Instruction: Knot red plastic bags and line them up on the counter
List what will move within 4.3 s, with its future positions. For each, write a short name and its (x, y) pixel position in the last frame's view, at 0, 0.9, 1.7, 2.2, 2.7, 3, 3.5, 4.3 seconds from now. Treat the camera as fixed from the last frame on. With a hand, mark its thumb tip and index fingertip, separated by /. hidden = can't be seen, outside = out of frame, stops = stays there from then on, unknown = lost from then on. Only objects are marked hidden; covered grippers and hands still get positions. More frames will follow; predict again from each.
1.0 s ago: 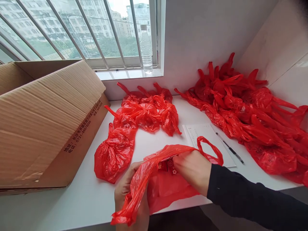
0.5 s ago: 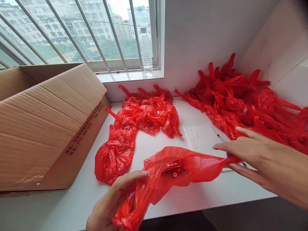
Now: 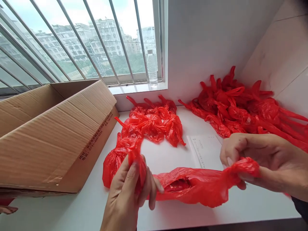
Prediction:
red plastic bag: (185, 186) (170, 186) (174, 188) (173, 187) (169, 183) (164, 184) stops
left hand: (137, 161)/(145, 182) (169, 152)/(175, 160) (162, 171)/(174, 158) (151, 182)/(156, 166) (155, 181)/(156, 163) (160, 183)/(161, 164) (160, 183)/(163, 165) (162, 182)/(164, 166)
right hand: (231, 171)/(236, 173) (184, 168)/(186, 173) (171, 169)/(170, 170) (186, 163)/(190, 174) (184, 174)/(175, 159) (168, 186)/(163, 166) stops

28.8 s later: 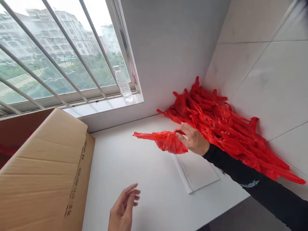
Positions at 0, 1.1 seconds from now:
red plastic bag: (169, 141) (154, 184)
right hand: (177, 133)/(175, 133) (159, 172)/(156, 172)

